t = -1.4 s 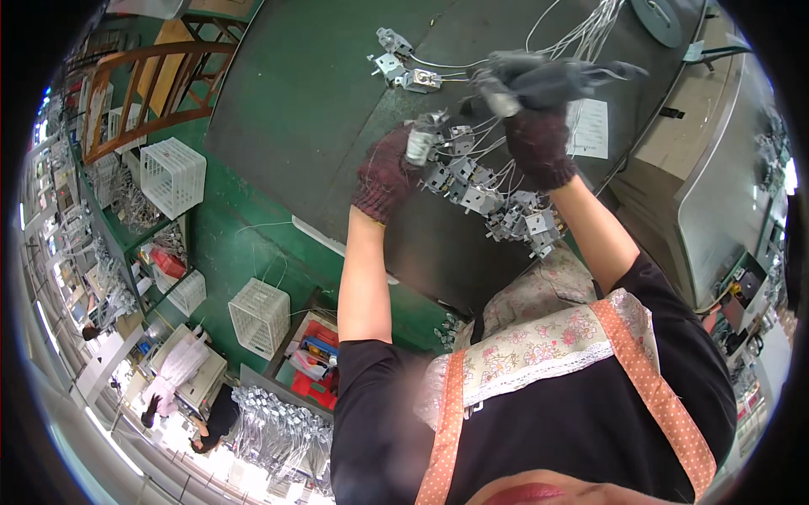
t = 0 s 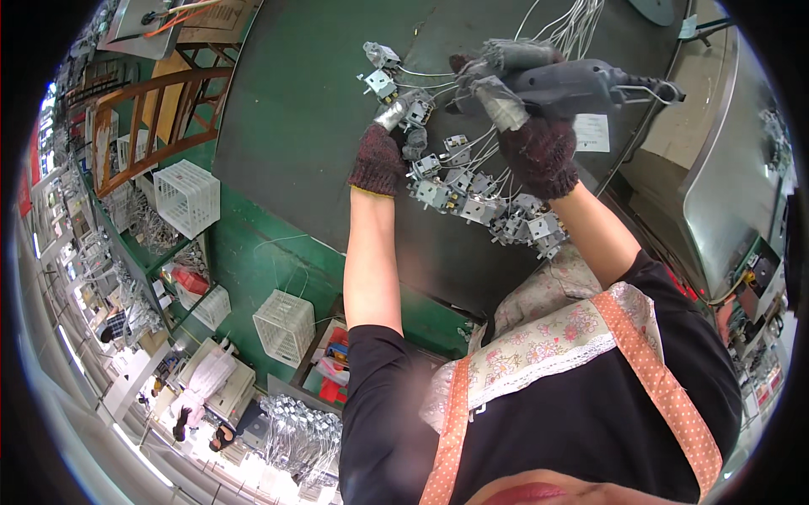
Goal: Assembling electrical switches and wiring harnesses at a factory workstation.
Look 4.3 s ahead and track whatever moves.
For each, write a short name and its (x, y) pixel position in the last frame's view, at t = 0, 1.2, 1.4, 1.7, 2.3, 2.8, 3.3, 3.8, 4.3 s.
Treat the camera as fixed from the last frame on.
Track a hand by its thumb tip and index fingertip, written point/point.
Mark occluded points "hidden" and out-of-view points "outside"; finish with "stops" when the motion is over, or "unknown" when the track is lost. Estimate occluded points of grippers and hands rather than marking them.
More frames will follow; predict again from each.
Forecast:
dark gray electric screwdriver: (556, 90) (499, 67) (492, 89) (521, 96) (538, 106) (529, 100) (534, 80) (552, 84) (514, 74)
left hand: (403, 101)/(417, 95) (422, 115)/(407, 100) (390, 92)/(356, 82) (385, 86)/(389, 76) (391, 111)/(410, 113) (389, 110)/(407, 110) (384, 103)/(357, 89) (401, 101)/(399, 80) (414, 119)/(405, 100)
right hand: (481, 99)/(483, 65) (449, 89)/(456, 65) (441, 112)/(447, 86) (458, 113)/(463, 86) (458, 117)/(461, 78) (446, 111)/(457, 84) (468, 90)/(468, 71) (482, 88)/(480, 65) (443, 87)/(450, 61)

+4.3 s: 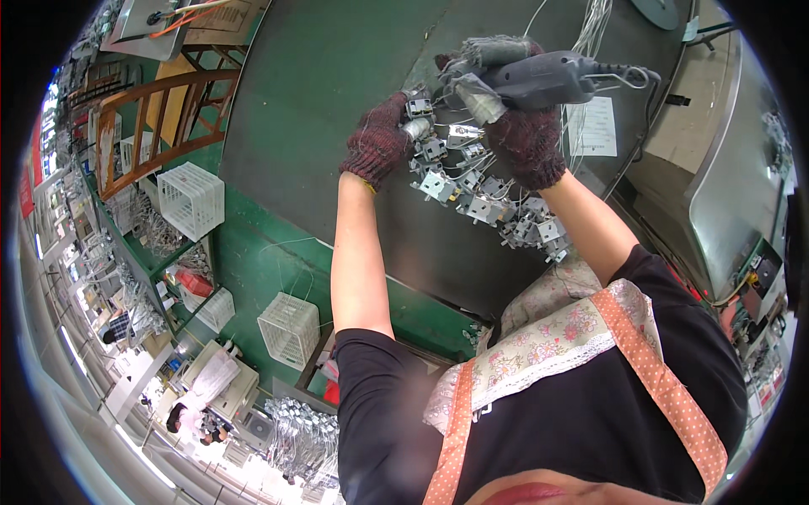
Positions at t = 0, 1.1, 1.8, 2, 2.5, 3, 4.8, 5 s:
dark gray electric screwdriver: (531, 81) (526, 68) (622, 94) (659, 116) (632, 141) (630, 128) (609, 137) (609, 137)
bundle of silver wires with metal switches: (496, 174) (496, 174) (496, 174) (496, 174) (496, 174) (543, 97) (563, 429) (572, 445)
left hand: (426, 122)/(417, 102) (424, 123)/(415, 102) (419, 125)/(387, 83) (462, 101)/(416, 61) (591, 63)/(529, 2) (532, 38)/(526, 35) (573, 390)/(558, 388) (577, 368)/(553, 368)
right hand: (460, 91)/(467, 66) (465, 90)/(474, 66) (577, 83)/(583, 64) (632, 107)/(638, 91) (603, 146)/(616, 132) (608, 126)/(611, 108) outside (546, 504)/(533, 487)

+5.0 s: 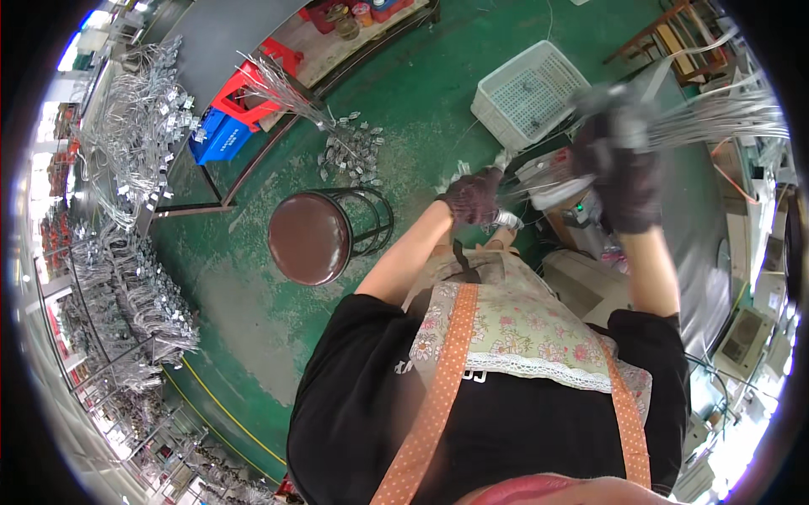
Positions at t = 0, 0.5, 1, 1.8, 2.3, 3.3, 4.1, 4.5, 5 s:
bundle of silver wires with metal switches: (537, 179) (539, 173) (563, 199) (520, 205) (548, 196) (560, 193) (591, 208) (569, 207) (573, 192)
left hand: (505, 208)/(498, 179) (532, 192)/(534, 180) (540, 206)/(542, 193) (545, 226)/(556, 210) (548, 224)/(555, 213) (554, 184)/(562, 184) (560, 206)/(567, 199) (558, 215)/(562, 209) (548, 207)/(556, 200)
right hand: (630, 116)/(591, 101) (546, 165)/(552, 150) (575, 193)/(575, 174) (558, 231)/(550, 215) (561, 231)/(563, 216) (566, 209)/(575, 200) (600, 196)/(607, 184) (592, 205)/(603, 183) (579, 208)/(582, 189)

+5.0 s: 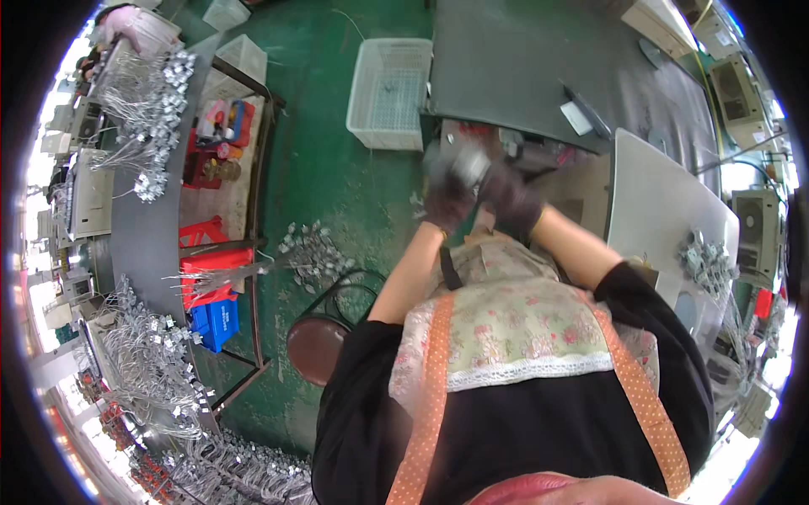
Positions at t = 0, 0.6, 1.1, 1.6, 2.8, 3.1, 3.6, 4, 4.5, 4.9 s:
bundle of silver wires with metal switches: (449, 177) (451, 191) (470, 184) (452, 188) (246, 204) (301, 186) (317, 182) (354, 237) (405, 242) (256, 88)
left hand: (472, 186)/(475, 173) (484, 185)/(486, 166) (474, 181)/(477, 168) (451, 190)/(450, 185) (231, 127)/(260, 100) (324, 93)/(348, 53) (355, 133)/(370, 92) (442, 276)/(462, 229) (422, 280)/(432, 224) (150, 69)/(218, 32)
right hand: (472, 180)/(464, 162) (453, 184)/(447, 149) (478, 185)/(474, 150) (419, 144)/(403, 119) unknown

